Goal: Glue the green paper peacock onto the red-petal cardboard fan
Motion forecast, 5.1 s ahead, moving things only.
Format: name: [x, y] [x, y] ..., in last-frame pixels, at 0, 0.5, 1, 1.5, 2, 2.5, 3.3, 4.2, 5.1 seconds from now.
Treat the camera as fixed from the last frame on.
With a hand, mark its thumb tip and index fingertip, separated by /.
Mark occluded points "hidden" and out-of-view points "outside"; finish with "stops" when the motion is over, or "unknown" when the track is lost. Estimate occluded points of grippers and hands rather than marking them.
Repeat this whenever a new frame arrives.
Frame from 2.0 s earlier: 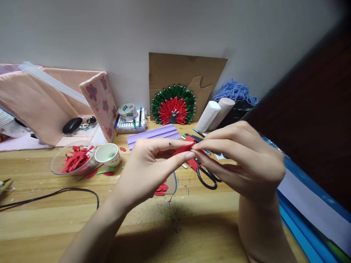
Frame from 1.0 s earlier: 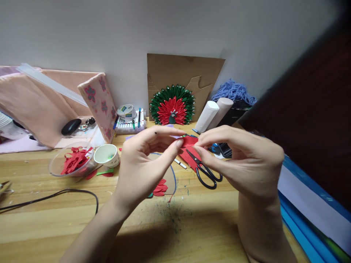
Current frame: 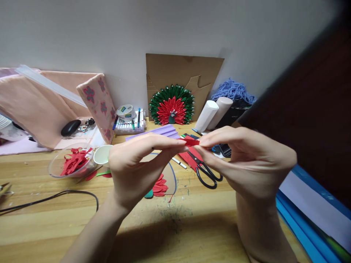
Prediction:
small red ribbon petal: [191, 143] [187, 141] [188, 146] [185, 151] [187, 150] [189, 149] [192, 149] [181, 150] [180, 151]
left hand: [182, 151]/[185, 143] [183, 149]/[190, 131] [181, 138]/[188, 128] [179, 150]/[184, 142] [184, 160]/[193, 148] [180, 159]/[196, 149] [182, 157]/[196, 147] [185, 154]/[189, 151] [182, 155]/[193, 152]
right hand: [200, 147]/[203, 146] [197, 145]/[195, 138] [199, 150]/[198, 151] [199, 160]/[193, 164] [198, 158]/[192, 158] [196, 152]/[194, 148] [197, 152]/[196, 149] [192, 152]/[190, 148] [190, 154]/[185, 151]

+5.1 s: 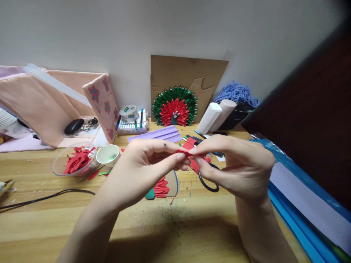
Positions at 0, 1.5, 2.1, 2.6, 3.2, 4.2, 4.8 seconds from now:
small red ribbon petal: [186, 153] [188, 154] [193, 152] [191, 152] [192, 152] [195, 149] [194, 149]
left hand: [188, 157]/[199, 154] [188, 159]/[194, 154] [186, 162]/[198, 154] [187, 159]/[195, 155] [187, 151]/[192, 155] [191, 155]/[200, 152] [185, 154]/[195, 152]
right hand: [196, 156]/[192, 153] [188, 159]/[187, 150] [196, 157]/[195, 154] [196, 155]/[194, 157] [199, 152]/[200, 154] [195, 149]/[196, 156] [196, 152]/[193, 146]

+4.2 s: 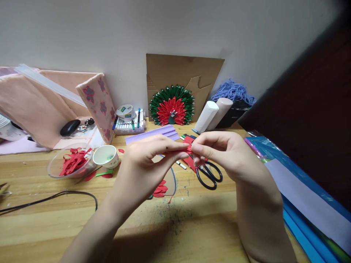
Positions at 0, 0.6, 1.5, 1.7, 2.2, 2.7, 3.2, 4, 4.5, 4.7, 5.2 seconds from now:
small red ribbon petal: [190, 148] [188, 148] [186, 146] [185, 147] [185, 146] [183, 142] [176, 139] [178, 141] [177, 145] [178, 146] [180, 156]
left hand: [186, 154]/[194, 151] [180, 153]/[190, 151] [182, 152]/[188, 146] [179, 151]/[183, 144] [175, 152]/[176, 146] [181, 139]/[177, 146] [184, 144]/[178, 144] [186, 146]/[174, 149] [187, 151]/[177, 155] [187, 152]/[178, 156] [184, 164]/[175, 168]
right hand: [189, 148]/[191, 155] [190, 151]/[187, 146] [196, 150]/[191, 148] [196, 149]/[192, 148] [197, 148]/[195, 147] [191, 152]/[187, 145] [184, 150]/[187, 148] [183, 150]/[187, 147] [185, 152]/[185, 153] [185, 150]/[188, 154] [181, 156]/[183, 159]

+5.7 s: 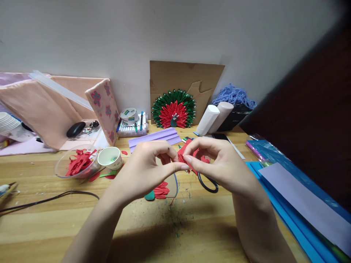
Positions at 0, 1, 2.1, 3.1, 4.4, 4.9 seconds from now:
small red ribbon petal: [182, 156] [181, 150] [180, 145] stops
left hand: [188, 164]/[179, 169] [186, 154]/[178, 156] [186, 149]/[179, 151] [185, 147]/[178, 149] [185, 154]/[174, 150] [185, 144]/[179, 148]
right hand: [182, 157]/[184, 161] [185, 154]/[186, 155] [187, 152]/[187, 151] [187, 148]/[189, 150] [183, 150]/[186, 154] [183, 148]/[185, 151]

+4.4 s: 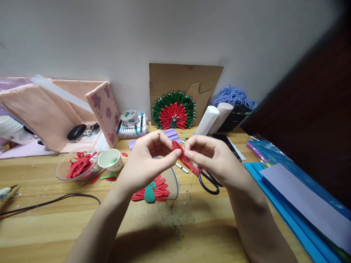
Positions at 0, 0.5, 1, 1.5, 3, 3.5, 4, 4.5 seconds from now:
small red ribbon petal: [179, 150] [179, 149] [180, 149] [180, 146] [183, 146] [183, 143] [184, 145] [186, 146]
left hand: [184, 156]/[173, 152] [184, 146]/[178, 150] [178, 141]/[178, 150] [182, 145]/[179, 142] [179, 151]/[186, 146] [177, 148]/[185, 144] [179, 150]/[185, 146] [179, 152]/[185, 150]
right hand: [182, 152]/[185, 156] [182, 150]/[184, 153] [182, 146]/[186, 152] [181, 148]/[185, 144] [184, 152]/[187, 143] [187, 145]/[186, 143] [187, 151]/[187, 146] [193, 147]/[192, 147]

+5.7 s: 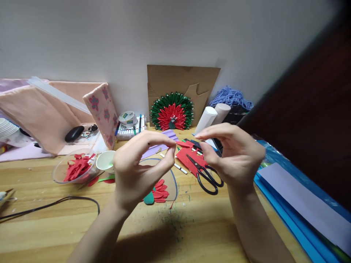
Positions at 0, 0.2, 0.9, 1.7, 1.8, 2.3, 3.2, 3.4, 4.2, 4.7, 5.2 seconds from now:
small red ribbon petal: [183, 144] [183, 146] [180, 144] [177, 142] [176, 142] [177, 142] [173, 139] [171, 140] [165, 139] [171, 143] [172, 143]
left hand: [171, 151]/[177, 145] [175, 152]/[178, 146] [179, 147]/[177, 141] [177, 141]/[176, 138] [176, 141]/[175, 136] [176, 141]/[175, 137] [173, 137]/[168, 132] [172, 138]/[166, 131] [160, 133]/[157, 128] [169, 145]/[172, 142] [165, 146]/[170, 144]
right hand: [197, 143]/[200, 138] [186, 147]/[190, 144] [181, 150]/[186, 142] [182, 146]/[180, 142] [181, 148]/[180, 142] [180, 147]/[179, 139] [182, 148]/[178, 146] [181, 148]/[177, 146] [179, 147]/[176, 145] [179, 147]/[176, 146] [182, 146]/[179, 145]

